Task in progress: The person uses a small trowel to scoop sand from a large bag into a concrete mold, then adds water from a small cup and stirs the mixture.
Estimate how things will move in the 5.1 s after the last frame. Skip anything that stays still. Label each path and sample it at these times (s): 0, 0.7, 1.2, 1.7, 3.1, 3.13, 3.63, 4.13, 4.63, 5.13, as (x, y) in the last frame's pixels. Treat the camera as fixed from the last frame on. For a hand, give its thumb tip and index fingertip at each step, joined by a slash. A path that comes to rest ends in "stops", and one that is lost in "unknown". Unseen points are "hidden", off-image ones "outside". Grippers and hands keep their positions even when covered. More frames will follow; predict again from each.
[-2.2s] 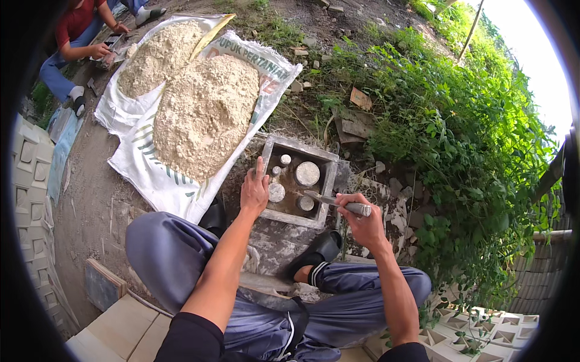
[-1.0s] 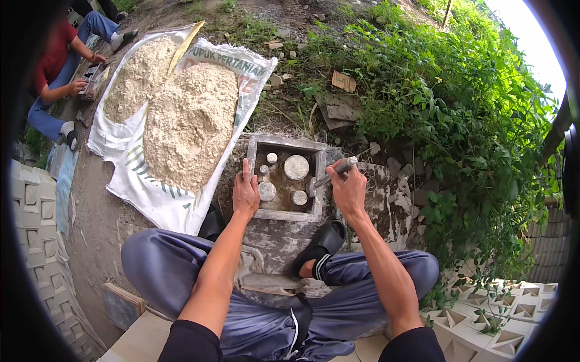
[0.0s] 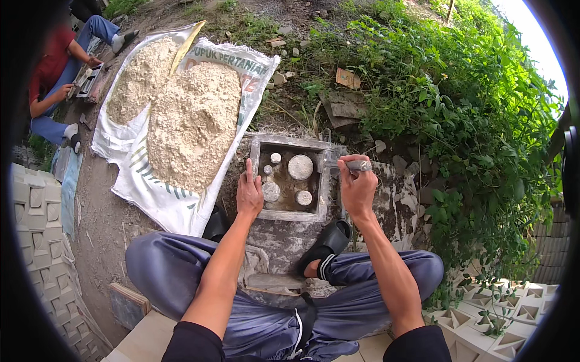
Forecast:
small metal trowel with long round handle: (343, 165) (331, 169) (330, 179) (329, 197) (339, 165) (341, 166) (325, 172) (346, 185) (342, 184) (340, 194)
left hand: (259, 178)/(247, 160) (261, 179)/(248, 161) (259, 178)/(247, 160) (260, 177)/(248, 159) (259, 177)/(247, 158) (259, 177)/(247, 159) (270, 213)/(252, 176) (271, 218)/(254, 174) (269, 217)/(253, 171) unknown
right hand: (341, 162)/(347, 162) (328, 169)/(335, 167) (325, 179)/(332, 176) (327, 192)/(332, 190) (338, 163)/(343, 157) (341, 162)/(346, 156) (321, 154)/(317, 163) (364, 158)/(351, 179) (361, 153)/(345, 175) (343, 171)/(335, 187)

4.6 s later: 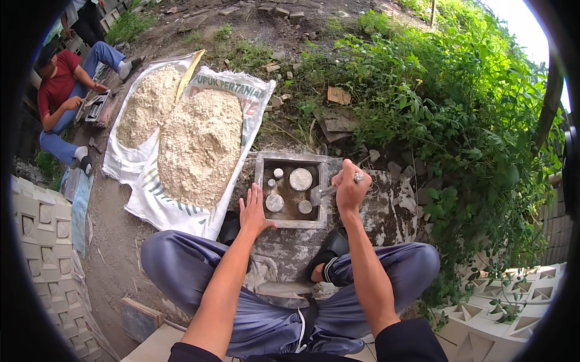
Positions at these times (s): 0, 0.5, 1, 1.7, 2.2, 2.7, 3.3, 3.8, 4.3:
small metal trowel with long round handle: (335, 188) (335, 198) (332, 203) (337, 200) (343, 199) (339, 196) (325, 207) (331, 206) (332, 200)
right hand: (349, 159)/(338, 180) (336, 177)/(330, 192) (333, 182)/(329, 197) (340, 177)/(333, 194) (349, 174)/(339, 192) (338, 175)/(331, 193) (322, 189)/(321, 202) (332, 187)/(328, 201) (333, 179)/(331, 197)

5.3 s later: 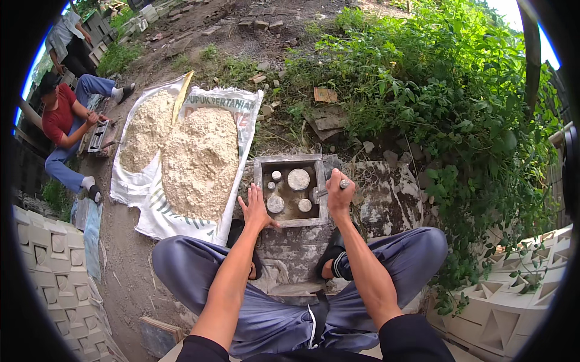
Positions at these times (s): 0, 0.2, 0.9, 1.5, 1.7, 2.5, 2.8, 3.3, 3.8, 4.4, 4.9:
right hand: (337, 170)/(333, 187) (343, 161)/(337, 176) (330, 166)/(328, 183) (311, 171)/(314, 181) (309, 176)/(312, 184) (318, 166)/(323, 179) (315, 172)/(318, 185) (318, 171)/(319, 183) (325, 167)/(323, 182) (325, 171)/(323, 184) (324, 175)/(322, 188)

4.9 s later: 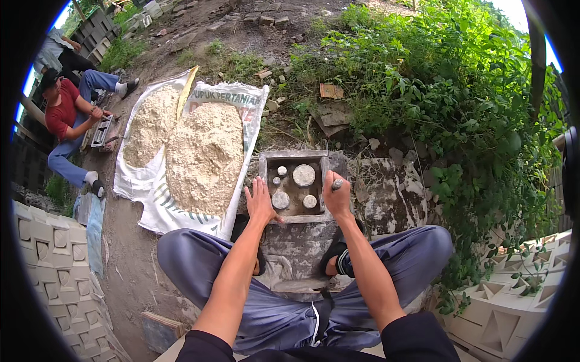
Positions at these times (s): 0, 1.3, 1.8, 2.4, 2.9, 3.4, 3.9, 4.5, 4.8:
small metal trowel with long round handle: (333, 188) (337, 177) (320, 185) (332, 182) (334, 179) (336, 177) (334, 176) (332, 181) (319, 179)
right hand: (329, 171)/(327, 185) (330, 160)/(329, 174) (309, 172)/(312, 179) (328, 164)/(328, 177) (327, 163)/(327, 175) (330, 161)/(329, 173) (328, 159)/(328, 172) (333, 163)/(331, 175) (316, 163)/(321, 174)

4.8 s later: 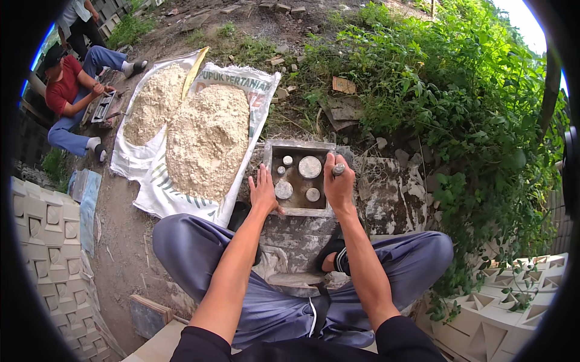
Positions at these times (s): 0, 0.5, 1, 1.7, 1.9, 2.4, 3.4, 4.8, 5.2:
small metal trowel with long round handle: (335, 173) (338, 180) (343, 182) (339, 163) (299, 165) (222, 179) (207, 176) stops
flat scraper with wide blade: (345, 167) (345, 167) (345, 167) (345, 167) (345, 167) (345, 167) (348, 176) (395, 198) (395, 198)
left hand: (282, 213)/(265, 170) (284, 213)/(268, 168) (283, 214)/(267, 170) (277, 190)/(261, 176) (266, 174)/(266, 182) (224, 173)/(221, 172) (326, 173)/(328, 167) (258, 172)/(270, 177) (259, 171)/(273, 176)
right hand: (328, 157)/(332, 168) (335, 162)/(335, 172) (344, 164)/(340, 174) (360, 140)/(357, 157) (329, 146)/(322, 158) (253, 208)/(247, 197) (352, 206)/(358, 202) (321, 185)/(322, 192) (324, 186)/(322, 193)

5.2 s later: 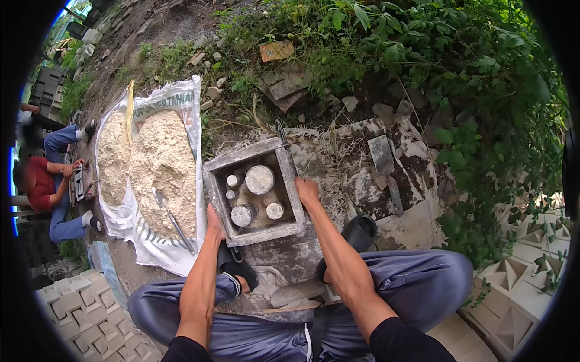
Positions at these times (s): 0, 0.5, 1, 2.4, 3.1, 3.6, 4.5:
square mold with round pegs: (255, 192) (253, 193) (270, 188) (283, 179) (293, 171) (290, 172) (288, 175)
left hand: (214, 196)/(233, 192) (212, 199)/(229, 195) (225, 191)/(243, 188) (243, 170)/(249, 170) (254, 149)/(258, 151) (265, 160)/(260, 158) (262, 181)/(248, 180)
right hand: (296, 178)/(299, 184) (296, 176)/(298, 185) (319, 168)/(312, 173) (330, 159)/(328, 159) (341, 163)/(332, 166) (340, 162)/(330, 166) (328, 184)/(345, 164)

